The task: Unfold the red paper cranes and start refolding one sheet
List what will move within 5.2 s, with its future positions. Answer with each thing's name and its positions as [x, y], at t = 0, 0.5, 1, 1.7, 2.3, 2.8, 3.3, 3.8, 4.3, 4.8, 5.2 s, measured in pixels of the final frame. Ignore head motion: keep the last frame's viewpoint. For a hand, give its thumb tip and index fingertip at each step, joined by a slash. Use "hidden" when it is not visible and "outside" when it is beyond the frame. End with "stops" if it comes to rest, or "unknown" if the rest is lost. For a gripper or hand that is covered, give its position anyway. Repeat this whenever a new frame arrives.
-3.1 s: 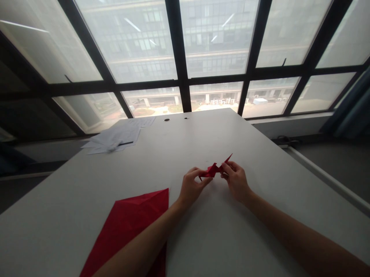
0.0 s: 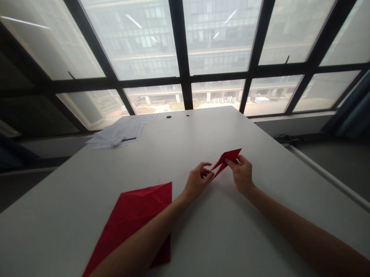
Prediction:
red origami paper crane / sheet: [227, 158] [223, 162] [215, 167] [214, 167] [212, 170] [214, 170] [210, 166] [211, 170] [213, 167] [215, 170] [215, 170]
left hand: [214, 173]/[212, 166] [214, 171]/[213, 168] [209, 171]/[211, 171] [210, 170]/[214, 169] [209, 166]/[210, 168] [207, 167]/[207, 168] [204, 165]/[205, 167] [204, 166]/[205, 167] [208, 165]/[208, 168] [213, 172]/[210, 172] [208, 169]/[208, 169]
right hand: [226, 159]/[228, 156] [223, 161]/[225, 159] [220, 161]/[217, 163] [217, 164]/[216, 165] [219, 163]/[217, 165] [221, 162]/[219, 164] [215, 169]/[215, 172] [216, 168]/[216, 174] [219, 165]/[218, 161] [221, 165]/[220, 166] [222, 164]/[222, 167]

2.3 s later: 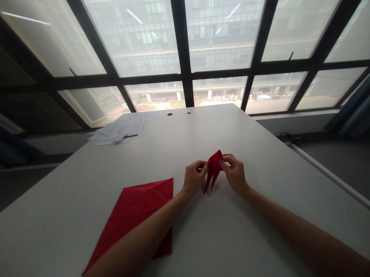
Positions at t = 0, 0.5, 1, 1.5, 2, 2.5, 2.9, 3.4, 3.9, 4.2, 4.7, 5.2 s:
red origami paper crane / sheet: [213, 166] [215, 167] [211, 162] [212, 167] [214, 164] [216, 167] [216, 167] [214, 168] [215, 167] [216, 165] [223, 154] [219, 163]
left hand: [210, 163]/[211, 165] [208, 163]/[208, 165] [205, 162]/[206, 163] [205, 162]/[206, 164] [209, 162]/[209, 165] [214, 168]/[210, 168] [209, 166]/[209, 166] [208, 165]/[210, 169] [203, 164]/[205, 164] [206, 162]/[208, 161] [201, 158]/[201, 153] [215, 167]/[214, 164]
right hand: [220, 160]/[218, 162] [222, 158]/[220, 161] [215, 166]/[216, 169] [217, 164]/[217, 170] [220, 161]/[219, 158] [222, 161]/[221, 163] [223, 161]/[223, 164] [221, 162]/[221, 164] [224, 158]/[222, 158] [225, 157]/[223, 158] [231, 154]/[233, 153] [222, 161]/[224, 161]

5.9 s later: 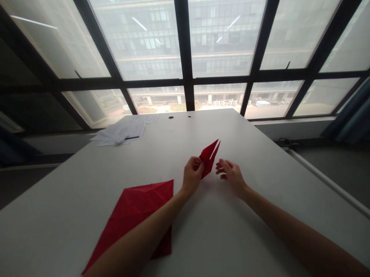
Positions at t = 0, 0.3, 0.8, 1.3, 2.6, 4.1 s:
red origami paper crane / sheet: [208, 159] [214, 161] [212, 166] [213, 167] [211, 171] [214, 169]
left hand: [205, 162]/[203, 163] [209, 166]/[212, 162] [209, 168]/[210, 166] [207, 164]/[210, 168] [207, 164]/[210, 165] [209, 167]/[213, 164]
right hand: [220, 160]/[217, 166] [215, 163]/[214, 168] [215, 166]/[214, 171] [217, 164]/[216, 168] [218, 166]/[218, 163] [219, 163]/[221, 168]

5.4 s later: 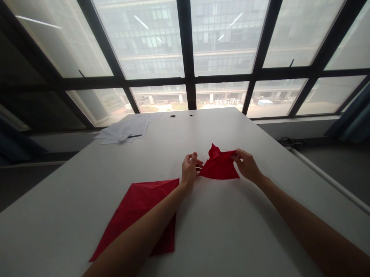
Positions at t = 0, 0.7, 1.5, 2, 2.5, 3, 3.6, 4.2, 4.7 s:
red origami paper crane / sheet: [219, 165] [221, 164] [221, 163] [222, 164] [225, 176] [228, 176] [227, 182] [230, 152] [231, 184]
left hand: [195, 153]/[198, 158] [206, 164]/[209, 161] [203, 161]/[205, 158] [200, 162]/[204, 157] [211, 167]/[211, 169] [206, 163]/[207, 165] [228, 193]/[222, 169] [194, 157]/[192, 149] [230, 195]/[230, 174]
right hand: [233, 155]/[232, 160] [228, 156]/[227, 155] [238, 151]/[239, 147] [239, 155]/[235, 155] [236, 156]/[230, 158] [239, 155]/[234, 158] [235, 163]/[233, 165] [251, 163]/[246, 161] [244, 167]/[234, 170]

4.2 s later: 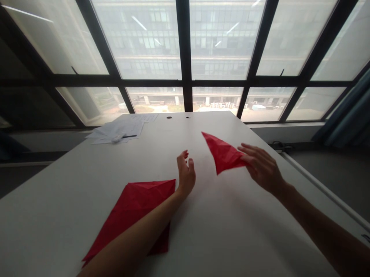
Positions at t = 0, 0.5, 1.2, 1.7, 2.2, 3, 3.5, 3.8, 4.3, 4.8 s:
red origami paper crane / sheet: [224, 154] [225, 185] [224, 186] [226, 184] [223, 183] [224, 184] [224, 186] [229, 194] [231, 193] [224, 185]
left hand: [190, 158]/[187, 150] [223, 195]/[224, 175] [225, 201]/[224, 174] [224, 200]/[223, 174] [231, 203]/[237, 197] [225, 202]/[221, 173] [225, 210]/[222, 175] [224, 216]/[227, 180] [218, 178]/[222, 170] [201, 166]/[202, 163]
right hand: [243, 164]/[238, 162] [237, 168]/[228, 171] [233, 149]/[223, 150] [256, 152]/[243, 152] [243, 161]/[232, 160] [247, 159]/[236, 160] [257, 152]/[244, 151] [238, 159]/[226, 162] [248, 155]/[234, 155] [244, 160]/[234, 158]

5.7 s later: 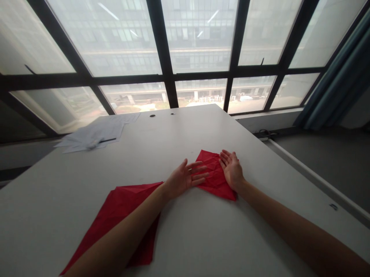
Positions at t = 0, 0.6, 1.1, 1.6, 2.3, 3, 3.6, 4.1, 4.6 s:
red origami paper crane / sheet: [212, 174] [214, 175] [214, 173] [206, 177] [213, 182] [214, 183] [215, 182] stops
left hand: [190, 158]/[201, 163] [207, 182]/[212, 172] [207, 178]/[209, 164] [191, 160]/[196, 161] [179, 160]/[179, 155] [207, 175]/[210, 182] [197, 165]/[201, 163] [208, 186]/[209, 169] [208, 185]/[208, 168]
right hand: [233, 153]/[225, 149] [227, 155]/[218, 159] [236, 169]/[238, 177] [217, 177]/[212, 168] [218, 189]/[226, 186] [229, 143]/[221, 143] [236, 150]/[233, 148] [221, 168]/[212, 163] [220, 175]/[215, 168]

